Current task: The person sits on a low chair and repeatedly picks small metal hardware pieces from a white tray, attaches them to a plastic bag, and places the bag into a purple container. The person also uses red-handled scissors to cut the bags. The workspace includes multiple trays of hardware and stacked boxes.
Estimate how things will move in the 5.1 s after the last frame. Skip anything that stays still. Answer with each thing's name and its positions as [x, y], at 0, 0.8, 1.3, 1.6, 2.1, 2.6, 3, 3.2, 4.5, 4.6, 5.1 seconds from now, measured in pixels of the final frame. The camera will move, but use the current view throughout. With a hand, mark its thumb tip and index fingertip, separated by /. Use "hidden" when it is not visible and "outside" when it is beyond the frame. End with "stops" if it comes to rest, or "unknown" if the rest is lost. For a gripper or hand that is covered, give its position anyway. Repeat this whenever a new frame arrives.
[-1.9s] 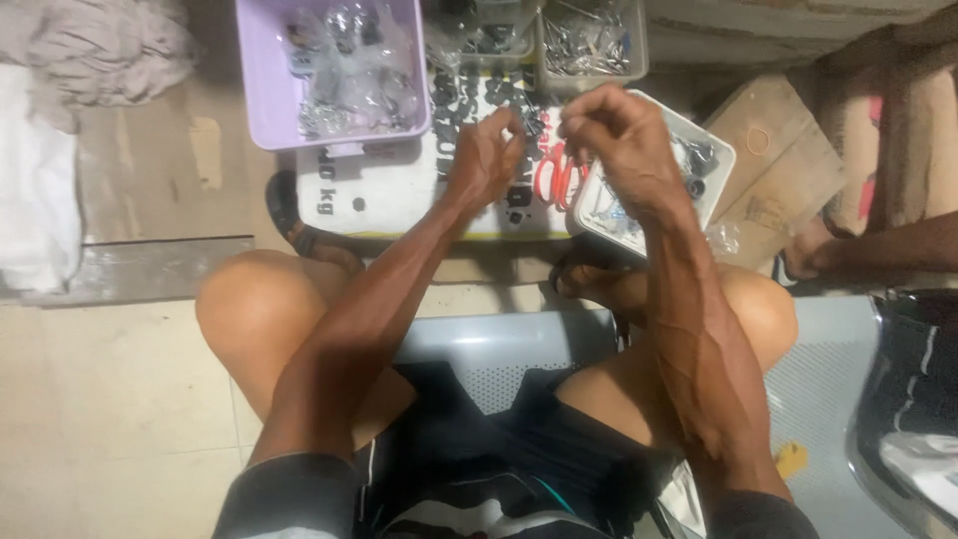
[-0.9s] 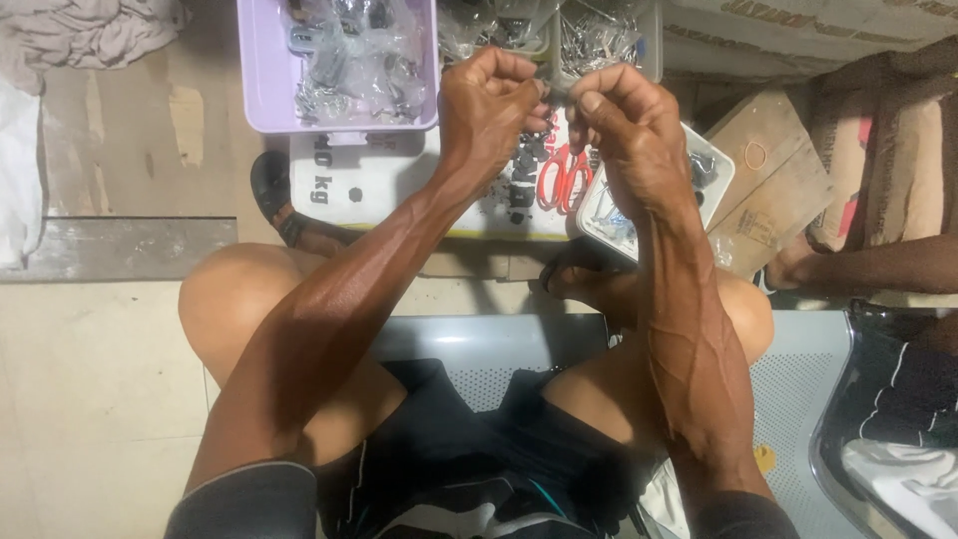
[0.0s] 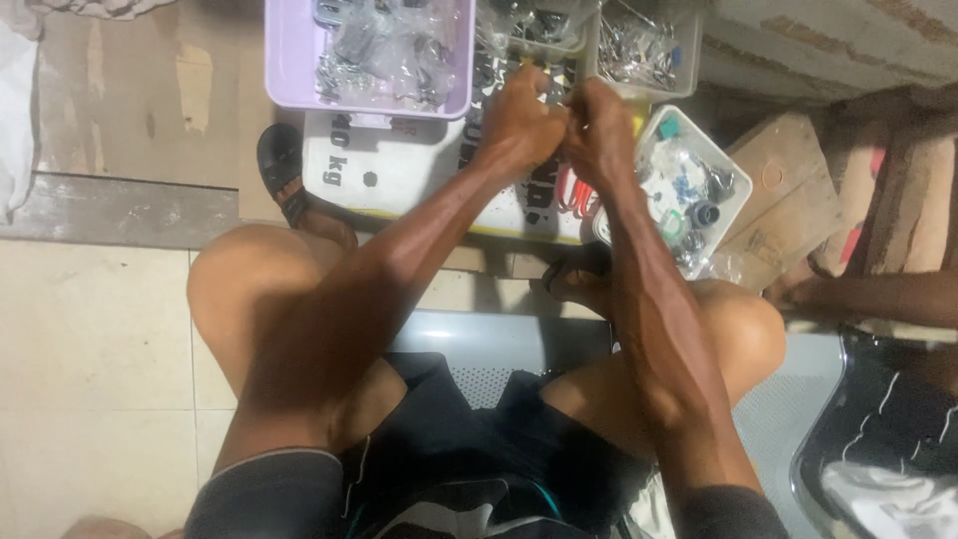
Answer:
small metal pin: hidden hidden [690, 124] [685, 125] [625, 111] [583, 96] [578, 100] [570, 97] hidden hidden hidden
left hand: [558, 123]/[555, 95] [584, 104]/[583, 106] [521, 133]/[525, 131] [512, 148]/[512, 150] [552, 109]/[548, 100] [559, 84]/[557, 77] [553, 93]/[558, 87] [552, 94]/[561, 87] [556, 135]/[556, 142] [545, 134]/[547, 139] [528, 155]/[530, 154]
right hand: [577, 112]/[570, 113] [626, 184]/[620, 183] [693, 125]/[702, 107] [687, 126]/[683, 114] [612, 121]/[626, 99] [593, 102]/[606, 89] [588, 101]/[592, 93] [581, 104]/[584, 94] [587, 126]/[589, 115] [649, 147]/[633, 146] [618, 198]/[636, 184]

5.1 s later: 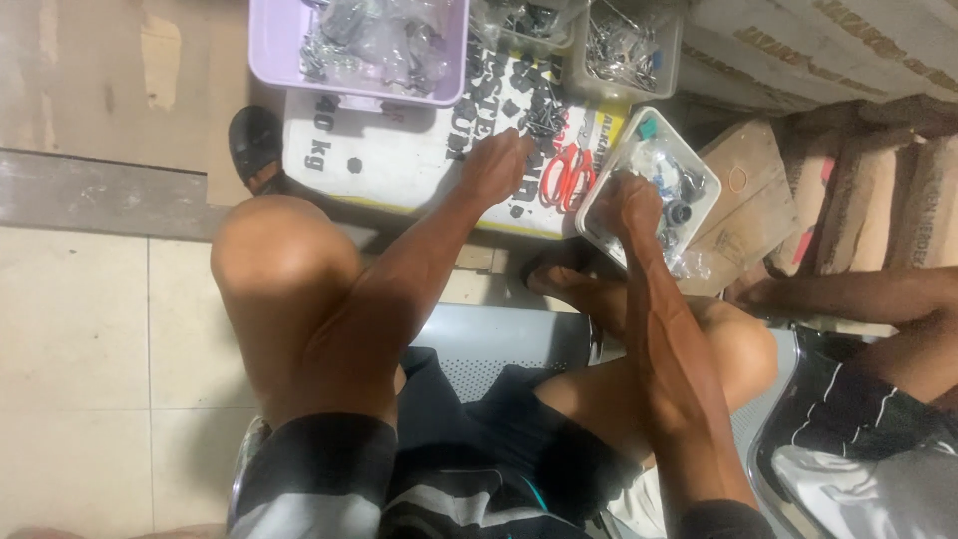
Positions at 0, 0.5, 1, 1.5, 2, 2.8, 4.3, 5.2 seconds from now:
small metal pin: hidden [638, 146] [562, 133] [560, 125] [535, 125] hidden hidden hidden
left hand: [515, 158]/[517, 158] [517, 148]/[516, 151] [542, 121]/[541, 113] [546, 116]/[557, 125] [521, 127]/[529, 135] [512, 107]/[526, 97] [539, 116]/[539, 112] [522, 125]/[534, 133]
right hand: [598, 204]/[615, 192] [644, 157]/[639, 153] [582, 152]/[567, 144] [575, 141]/[572, 124] [549, 129]/[549, 135] [611, 195]/[608, 205] [579, 145]/[563, 144] [558, 142]/[547, 137]

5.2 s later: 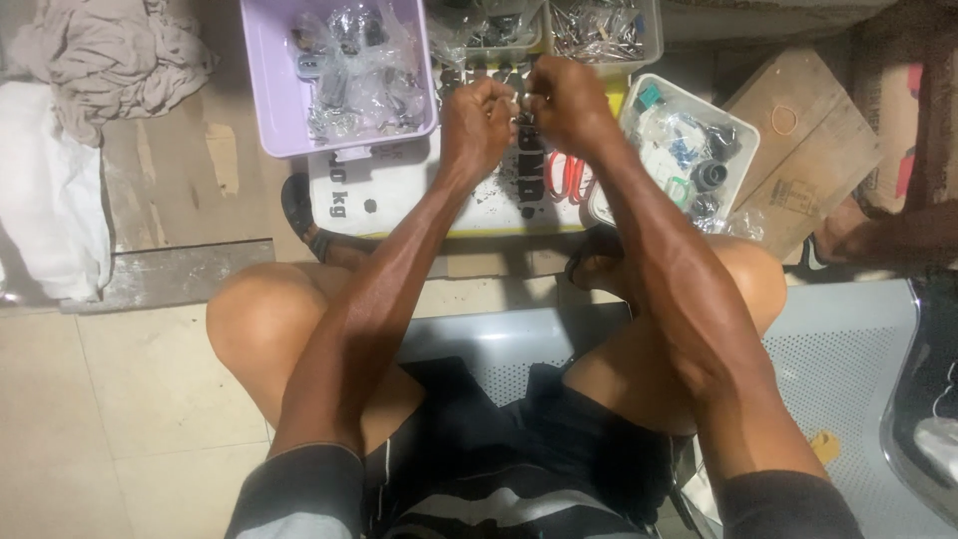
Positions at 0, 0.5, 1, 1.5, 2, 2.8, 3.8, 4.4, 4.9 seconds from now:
small metal pin: hidden hidden hidden hidden [600, 109] [550, 108] [546, 59] [528, 70] hidden
left hand: [504, 99]/[517, 103] [505, 127]/[510, 137] [476, 164]/[478, 159] [486, 126]/[497, 100] [488, 111]/[491, 119] [490, 86]/[494, 78] [503, 65]/[500, 61] [499, 62]/[500, 62] [508, 102]/[508, 86]
right hand: [542, 105]/[528, 103] [653, 88]/[635, 85] [630, 163]/[638, 154] [661, 135]/[635, 133] [593, 113]/[581, 114] [562, 117]/[556, 113] [556, 65]/[553, 50] [533, 79]/[533, 71] [564, 110]/[544, 104]

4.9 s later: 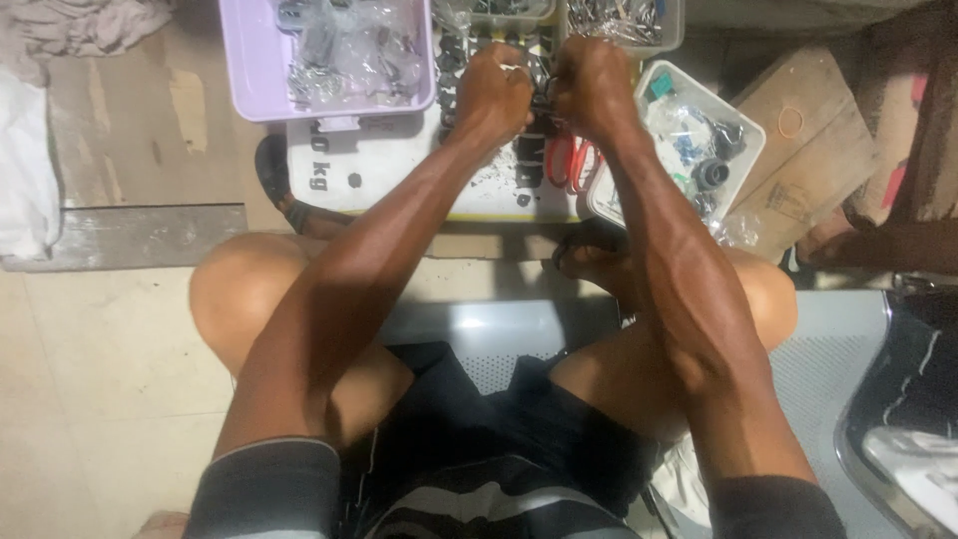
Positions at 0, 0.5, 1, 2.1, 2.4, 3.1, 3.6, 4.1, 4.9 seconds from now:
left hand: [520, 77]/[521, 58] [463, 142]/[469, 143] [514, 128]/[519, 123] [542, 72]/[541, 65] [529, 70]/[546, 82] [503, 144]/[506, 148] [484, 91]/[465, 65] [480, 100]/[477, 85] [496, 101]/[516, 111]
right hand: [578, 92]/[558, 83] [628, 163]/[633, 158] [632, 156]/[655, 152] [574, 95]/[558, 102] [567, 83]/[566, 82] [571, 81]/[564, 77] [648, 83]/[637, 79] [638, 192]/[652, 193] [626, 107]/[609, 109]

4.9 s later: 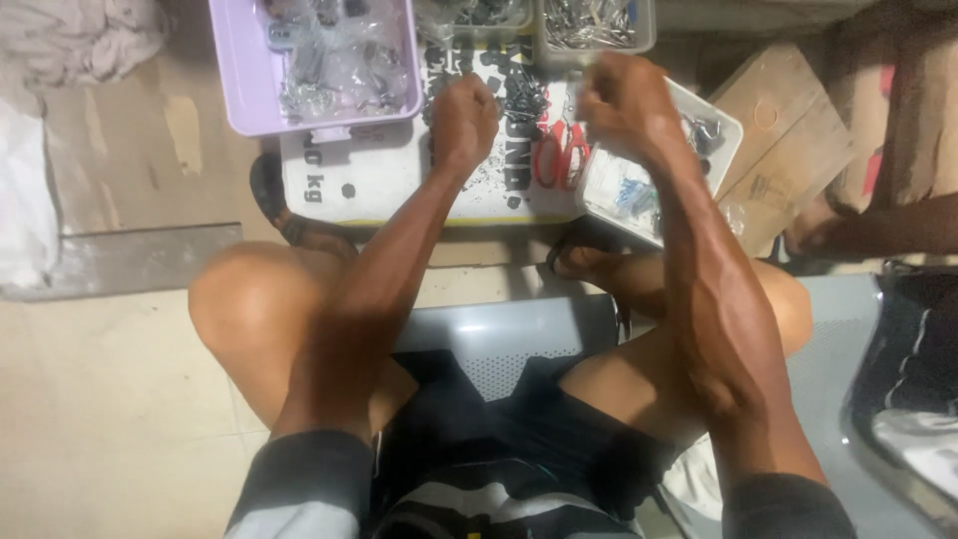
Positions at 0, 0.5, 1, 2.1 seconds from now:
left hand: [477, 106]/[495, 113] [503, 81]/[502, 78] [500, 79]/[507, 73] [521, 118]/[519, 96]
right hand: [598, 101]/[581, 104] [541, 101]/[532, 114] [522, 83]/[520, 76] [517, 94]/[510, 53]

